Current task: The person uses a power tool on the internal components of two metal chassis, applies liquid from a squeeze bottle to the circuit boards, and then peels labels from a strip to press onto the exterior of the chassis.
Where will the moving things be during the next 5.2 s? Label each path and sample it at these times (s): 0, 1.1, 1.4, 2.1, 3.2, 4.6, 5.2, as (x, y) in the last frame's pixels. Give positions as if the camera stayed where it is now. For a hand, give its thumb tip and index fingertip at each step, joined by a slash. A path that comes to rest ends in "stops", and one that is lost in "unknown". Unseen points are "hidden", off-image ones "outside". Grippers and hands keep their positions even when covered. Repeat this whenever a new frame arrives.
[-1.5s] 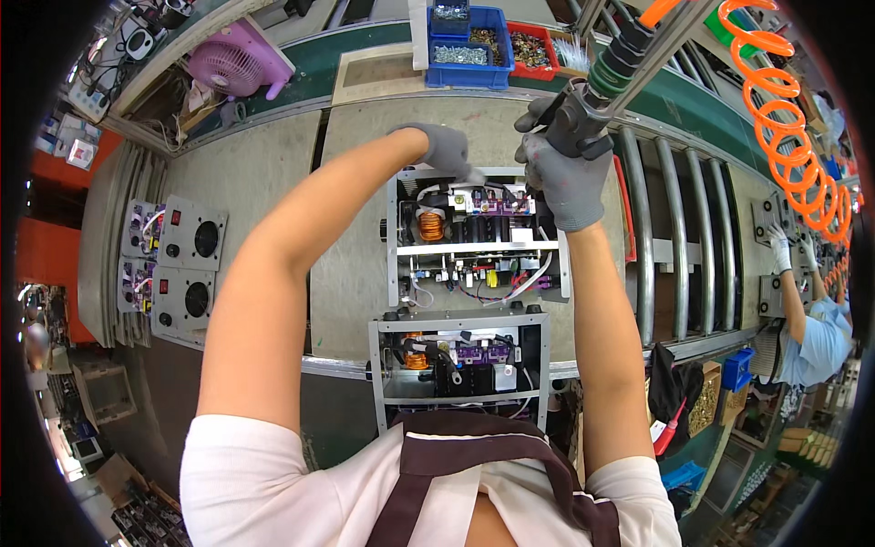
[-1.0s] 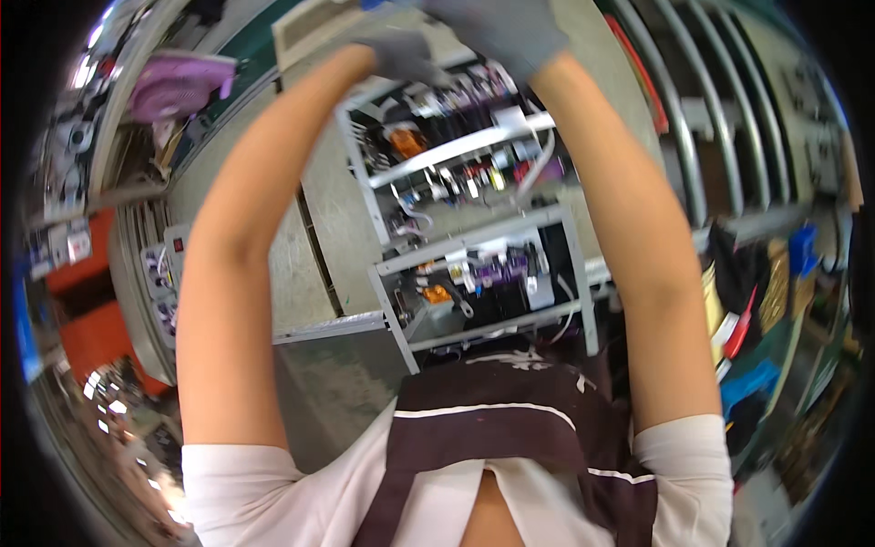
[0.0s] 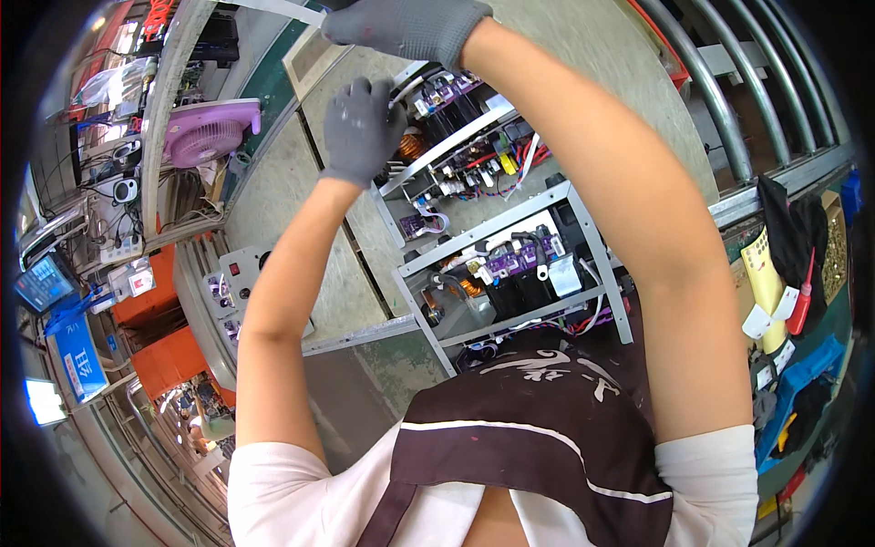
left hand: (400, 106)/(389, 88) (408, 109)/(384, 99) (405, 103)/(381, 96) (400, 102)/(388, 89) (375, 120)/(377, 90) (408, 116)/(390, 115) (407, 115)/(401, 116)
right hand: (327, 16)/outside (334, 6)/outside (328, 17)/outside (328, 17)/outside (337, 17)/outside (370, 25)/outside (365, 23)/outside

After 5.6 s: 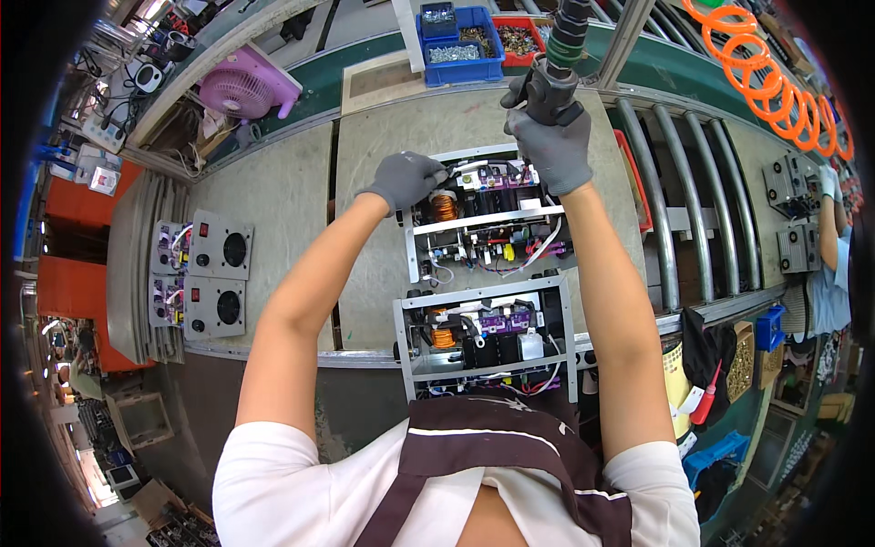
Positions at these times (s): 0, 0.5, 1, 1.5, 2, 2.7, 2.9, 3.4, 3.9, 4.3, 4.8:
black pneumatic screwdriver with green collar: (554, 86) (555, 85) (559, 85) (561, 87) (562, 91) (621, 175) (641, 213) (685, 337) (685, 457) (673, 463) (657, 461)
left hand: (441, 173)/(438, 169) (467, 138)/(471, 135) (481, 145)/(491, 143) (491, 146)/(464, 128) (510, 166)/(478, 145) (362, 304)/(375, 280) (397, 318)/(417, 305) (432, 343)/(448, 329) (501, 379)/(520, 376) (502, 377)/(518, 378) (499, 360)/(518, 361)
right hand: (507, 112)/(513, 91) (513, 111)/(515, 88) (514, 114)/(519, 87) (520, 114)/(521, 89) (516, 121)/(520, 93) (512, 91)/(520, 79) (494, 59)/(511, 57) (697, 355)/(703, 241) (656, 466)/(689, 419) (638, 467)/(666, 436) (624, 467)/(655, 434)

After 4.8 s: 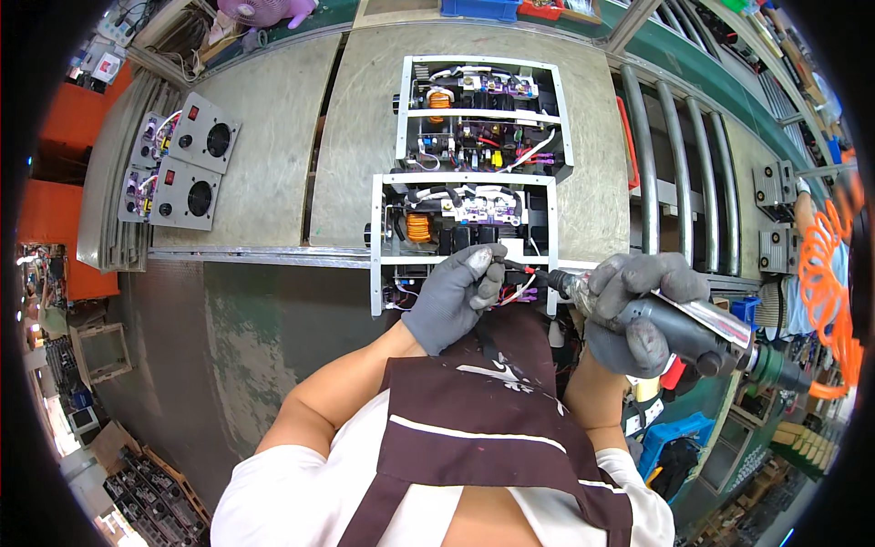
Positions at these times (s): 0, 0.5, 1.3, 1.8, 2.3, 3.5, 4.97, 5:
black pneumatic screwdriver with green collar: (681, 328) (674, 299) (690, 289) (687, 269) (710, 258) (649, 226) (599, 179) (599, 179)
left hand: (482, 247)/(501, 253) (483, 238)/(499, 242) (485, 249)/(498, 254) (474, 233)/(501, 240) (480, 193)/(486, 197) (495, 191)/(499, 177) (437, 180)/(438, 178) (437, 180)/(439, 178)
right hand: (638, 344)/(678, 284) (637, 312)/(673, 251) (635, 310)/(672, 255) (665, 280)/(694, 221) (691, 264)/(716, 206) (598, 219)/(622, 173) (526, 188)/(542, 147) (526, 189)/(542, 150)

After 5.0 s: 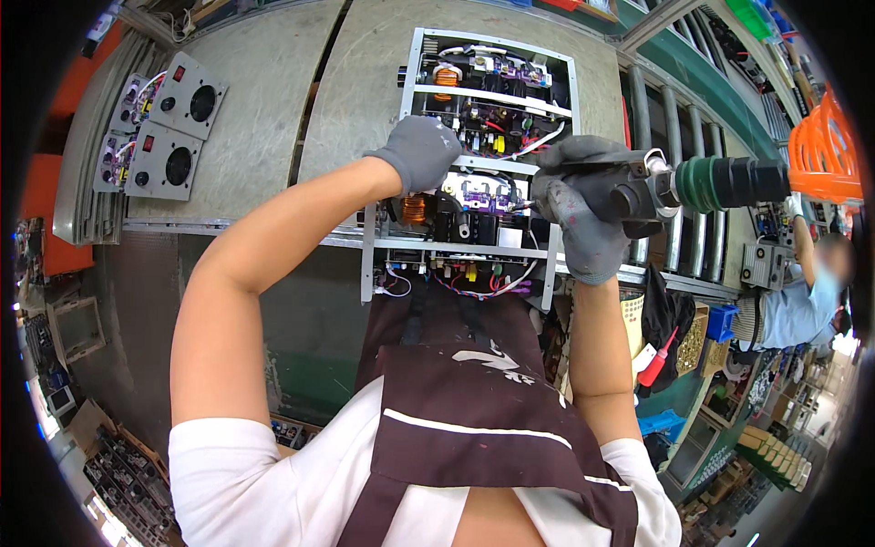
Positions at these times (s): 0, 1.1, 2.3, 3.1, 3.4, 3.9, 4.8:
black pneumatic screwdriver with green collar: (622, 189) (618, 178) (687, 325) (683, 330) (682, 332) (680, 327) (664, 290)
left hand: (436, 161)/(437, 159) (495, 182)/(499, 176) (465, 240)/(486, 233) (477, 233)/(493, 245) (476, 244)/(491, 259) (466, 228)/(485, 249) (465, 226)/(480, 247)
right hand: (545, 187)/(568, 150) (549, 183)/(563, 139) (653, 329)/(695, 262) (638, 339)/(681, 267) (639, 343)/(677, 275) (627, 340)/(666, 275) (619, 314)/(655, 237)

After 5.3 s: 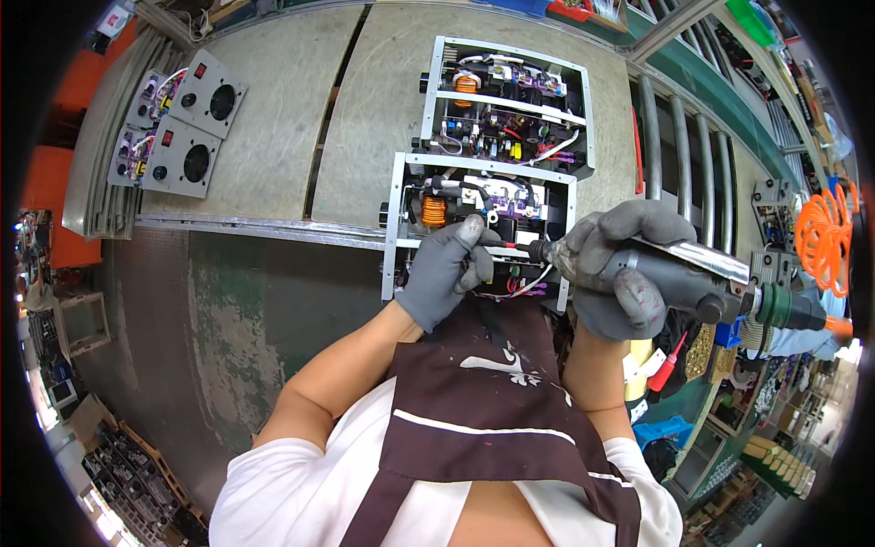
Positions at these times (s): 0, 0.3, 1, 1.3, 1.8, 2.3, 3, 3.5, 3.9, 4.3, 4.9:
black pneumatic screwdriver with green collar: (673, 278) (678, 256) (670, 239) (651, 227) (637, 216) (611, 207) (594, 174) (574, 171) (596, 191) (686, 151) (754, 319)
left hand: (474, 217)/(494, 242) (463, 214)/(491, 231) (467, 185)/(474, 184) (469, 181)/(470, 183) (464, 184)/(465, 176) (460, 189)/(456, 188) (462, 180)/(459, 182) (458, 176)/(448, 151) (452, 168)/(440, 160) (486, 172)/(453, 154) (481, 178)/(453, 161)
right hand: (632, 299)/(655, 233) (645, 249)/(661, 184) (624, 230)/(649, 167) (596, 215)/(620, 159) (585, 204)/(603, 154) (530, 198)/(547, 143) (518, 178)/(535, 131) (514, 183)/(518, 137) (529, 192)/(540, 146) (643, 146)/(638, 86) (739, 306)/(762, 266)

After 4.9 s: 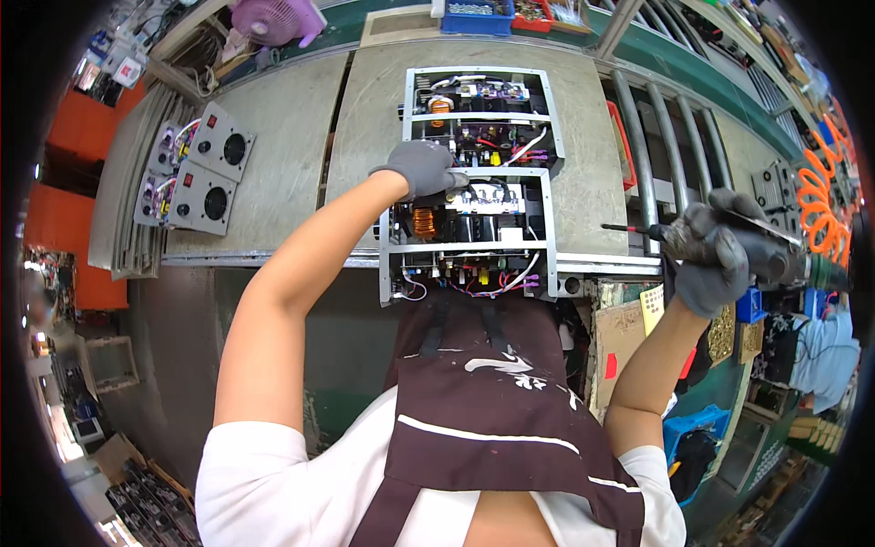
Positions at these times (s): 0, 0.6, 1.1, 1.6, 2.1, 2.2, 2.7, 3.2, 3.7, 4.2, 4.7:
black pneumatic screwdriver with green collar: (745, 250) (733, 268) (607, 201) (576, 192) (558, 192) (557, 192) (542, 177) (583, 191) (642, 209) (569, 195) (545, 198)
left hand: (462, 183)/(437, 174) (459, 181)/(442, 169) (453, 197)/(460, 179) (451, 199)/(455, 180) (441, 195)/(442, 186) (441, 191)/(440, 187) (437, 192)/(435, 190) (438, 193)/(436, 189) (436, 196)/(435, 192) (444, 195)/(441, 187) (445, 195)/(444, 185)
right hand: (724, 240)/(738, 193) (710, 262)/(721, 208) (563, 183)/(568, 145) (531, 173)/(539, 137) (502, 173)/(517, 137) (501, 174)/(517, 137) (481, 167)/(489, 134) (526, 177)/(540, 132) (594, 196)/(616, 148) (520, 184)/(524, 144) (492, 185)/(502, 149)

